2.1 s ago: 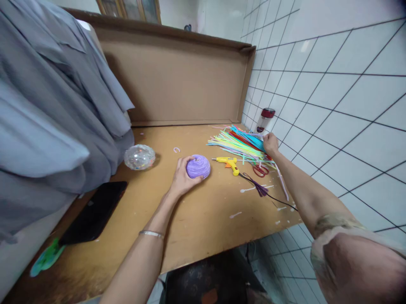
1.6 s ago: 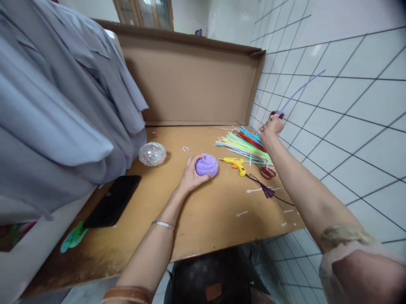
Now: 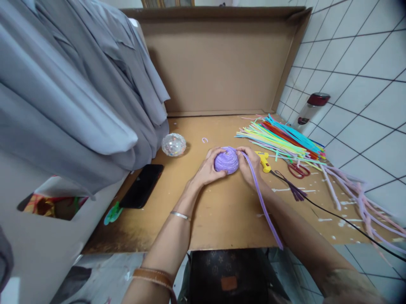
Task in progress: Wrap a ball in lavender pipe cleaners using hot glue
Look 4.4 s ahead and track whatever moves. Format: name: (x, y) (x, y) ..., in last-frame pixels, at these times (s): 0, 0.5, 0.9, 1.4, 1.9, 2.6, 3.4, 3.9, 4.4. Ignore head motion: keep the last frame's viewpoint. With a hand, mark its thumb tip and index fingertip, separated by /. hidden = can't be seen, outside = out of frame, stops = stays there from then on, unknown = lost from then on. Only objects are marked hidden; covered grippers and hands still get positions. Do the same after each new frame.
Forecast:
lavender pipe cleaner: (261, 200) (266, 206) (268, 210) (283, 203) (282, 199) (280, 202) (265, 210) (268, 215) (242, 222)
right hand: (238, 152)/(235, 153) (238, 156)/(235, 156) (237, 159)/(236, 159) (236, 157)/(235, 158) (235, 156)/(235, 159) (235, 157)/(234, 160) (238, 157)/(234, 162) (238, 160)/(235, 162) (235, 162)/(232, 165)

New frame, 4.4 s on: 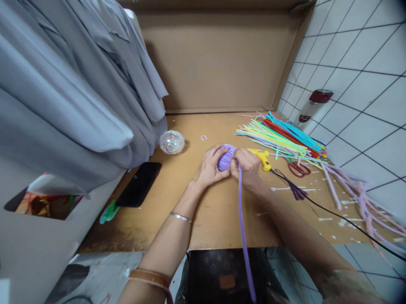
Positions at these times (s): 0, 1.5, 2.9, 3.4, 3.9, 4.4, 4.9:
ball wrapped in lavender pipe cleaners: (226, 158) (227, 159) (218, 153) stops
lavender pipe cleaner: (242, 221) (254, 218) (219, 203) (214, 205) (207, 202) stops
yellow hot glue gun: (262, 157) (262, 157) (262, 157) (262, 157) (254, 156) (256, 157) (256, 149)
left hand: (232, 170)/(229, 151) (231, 171)/(230, 152) (225, 162)/(214, 146) (223, 166)/(214, 147) stops
right hand: (235, 160)/(232, 163) (237, 157)/(233, 159) (227, 159)/(219, 153) (253, 159)/(267, 158) (255, 157)/(267, 154) (252, 156)/(267, 153) (257, 152)/(264, 148)

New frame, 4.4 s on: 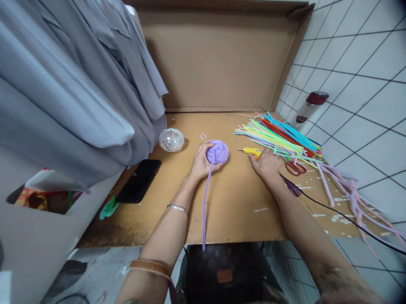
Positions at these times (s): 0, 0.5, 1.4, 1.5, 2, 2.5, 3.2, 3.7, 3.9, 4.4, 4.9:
yellow hot glue gun: (254, 153) (255, 145) (225, 127) (226, 127) (226, 128) (226, 129) (226, 128) (226, 128) (226, 127) (243, 126) (253, 141)
right hand: (250, 154)/(264, 152) (255, 151)/(262, 147) (239, 132)/(238, 128) (239, 131)/(238, 128) (238, 132)/(237, 130) (240, 132)/(237, 128) (239, 131)/(238, 129) (240, 131)/(237, 130) (241, 132)/(238, 129) (247, 136)/(251, 132) (253, 148)/(259, 148)

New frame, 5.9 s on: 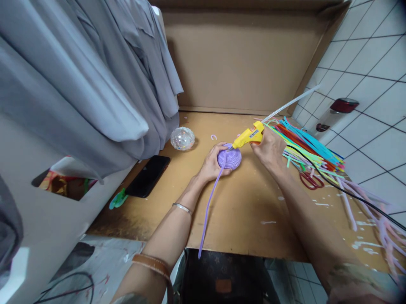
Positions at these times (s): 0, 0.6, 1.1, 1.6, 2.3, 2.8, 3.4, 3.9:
lavender pipe cleaner: (209, 204) (209, 205) (209, 205) (209, 205) (208, 203) (208, 202) (223, 208) (300, 169)
yellow hot glue gun: (250, 135) (248, 136) (249, 136) (248, 136) (260, 148) (262, 151) (268, 160) (268, 160)
right hand: (255, 141)/(257, 135) (254, 141)/(255, 136) (255, 141)/(255, 137) (255, 142)/(255, 137) (259, 152)/(266, 152) (247, 147)/(248, 140) (228, 153)/(221, 154) (234, 149)/(233, 151)

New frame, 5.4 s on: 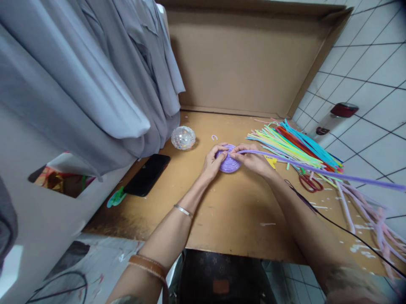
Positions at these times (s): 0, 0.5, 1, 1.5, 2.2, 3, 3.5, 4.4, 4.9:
lavender pipe cleaner: (311, 169) (311, 158) (309, 140) (285, 111) (259, 103) (266, 96) (271, 100) (267, 97) (261, 99)

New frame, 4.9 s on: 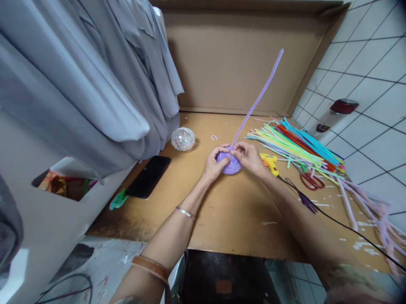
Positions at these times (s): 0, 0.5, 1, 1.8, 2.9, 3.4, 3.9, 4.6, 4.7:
lavender pipe cleaner: (259, 98) (258, 97) (260, 104) (252, 105) (285, 117) (278, 117) (282, 110) (256, 98) (255, 98)
left hand: (232, 158)/(229, 154) (229, 154)/(228, 153) (228, 155)/(226, 152) (232, 155)/(224, 148) (231, 157)/(226, 144) stops

